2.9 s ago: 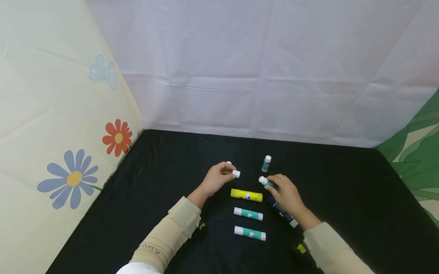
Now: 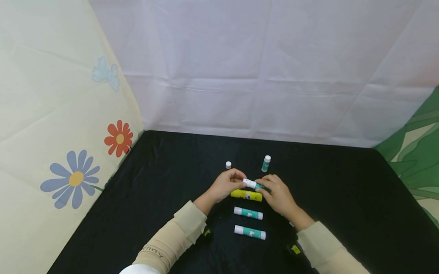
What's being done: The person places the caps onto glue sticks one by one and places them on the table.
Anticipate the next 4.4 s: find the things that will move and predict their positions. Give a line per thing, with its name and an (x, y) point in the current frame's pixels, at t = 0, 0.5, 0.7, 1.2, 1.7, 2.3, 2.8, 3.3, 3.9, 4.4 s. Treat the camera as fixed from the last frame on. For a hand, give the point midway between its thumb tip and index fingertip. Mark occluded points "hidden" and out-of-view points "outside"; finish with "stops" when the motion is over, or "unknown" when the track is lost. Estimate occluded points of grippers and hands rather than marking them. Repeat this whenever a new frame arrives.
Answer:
white glue stick cap: (247, 182) (247, 184) (247, 185) (248, 187) (249, 189) (249, 190) (249, 189) (249, 189) (256, 187) (260, 185)
green and white glue stick: (260, 186) (259, 188) (259, 189) (259, 191) (258, 192) (258, 193) (258, 192) (260, 192) (266, 190) (270, 189)
right hand: (266, 187) (265, 189) (265, 189) (264, 191) (264, 192) (264, 193) (263, 193) (264, 192) (271, 190) (275, 188)

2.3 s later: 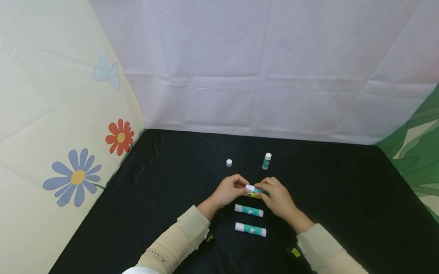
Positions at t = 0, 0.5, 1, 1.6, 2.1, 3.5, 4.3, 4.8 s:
white glue stick cap: (250, 188) (250, 187) (250, 186) (257, 185) (261, 183) stops
green and white glue stick: (259, 191) (259, 190) (261, 190) (268, 188) (271, 186) stops
left hand: (258, 188) (258, 188) (257, 186) (255, 185) (251, 184) (240, 175) (234, 171) (232, 170)
right hand: (265, 191) (264, 191) (265, 190) (272, 188) (277, 186) (278, 184) (277, 183) (277, 178)

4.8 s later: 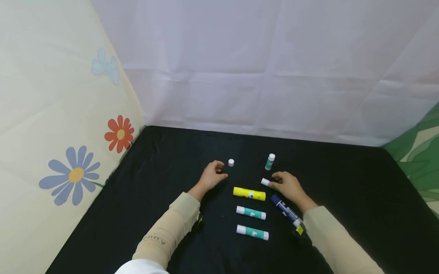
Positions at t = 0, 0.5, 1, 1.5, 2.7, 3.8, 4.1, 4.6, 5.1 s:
left hand: (234, 170) (235, 168) (236, 167) (237, 165) stops
right hand: (280, 180) (282, 175) (283, 172) (283, 170) (280, 165) stops

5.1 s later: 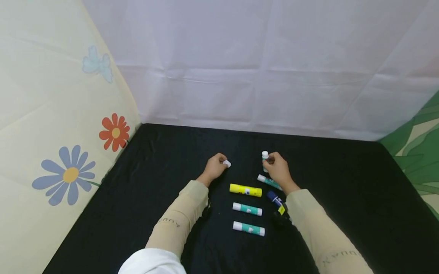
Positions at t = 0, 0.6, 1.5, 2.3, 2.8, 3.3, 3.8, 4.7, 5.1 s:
white glue stick cap: (227, 163) (231, 162) (236, 161) (237, 162) (238, 163) (238, 163) (240, 163) stops
green and white glue stick: (265, 161) (264, 161) (261, 164) (259, 165) (258, 166) (256, 168) (254, 168) (253, 170) (251, 170)
left hand: (236, 162) (239, 161) (245, 161) (245, 161) (246, 162) (247, 162) (249, 163) stops
right hand: (275, 160) (273, 161) (270, 164) (267, 166) (265, 167) (264, 168) (262, 169) (259, 171) (258, 171)

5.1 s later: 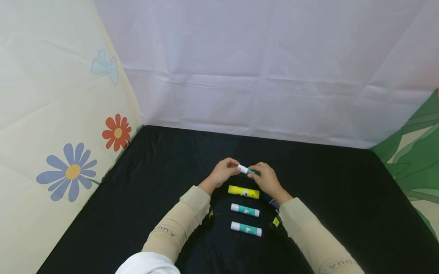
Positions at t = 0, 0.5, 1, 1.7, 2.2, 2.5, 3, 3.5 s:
white glue stick cap: (241, 168) (242, 170) (240, 171) (239, 172) (237, 175) (235, 176) (234, 180) hidden
green and white glue stick: (250, 172) (250, 173) (248, 173) (247, 174) (245, 177) (242, 178) (241, 181) hidden
left hand: (249, 168) (249, 169) (248, 170) (247, 171) (244, 174) (241, 173) (239, 172) unknown
right hand: (257, 173) (256, 174) (254, 175) (252, 175) (250, 178) (249, 179) (247, 182) unknown

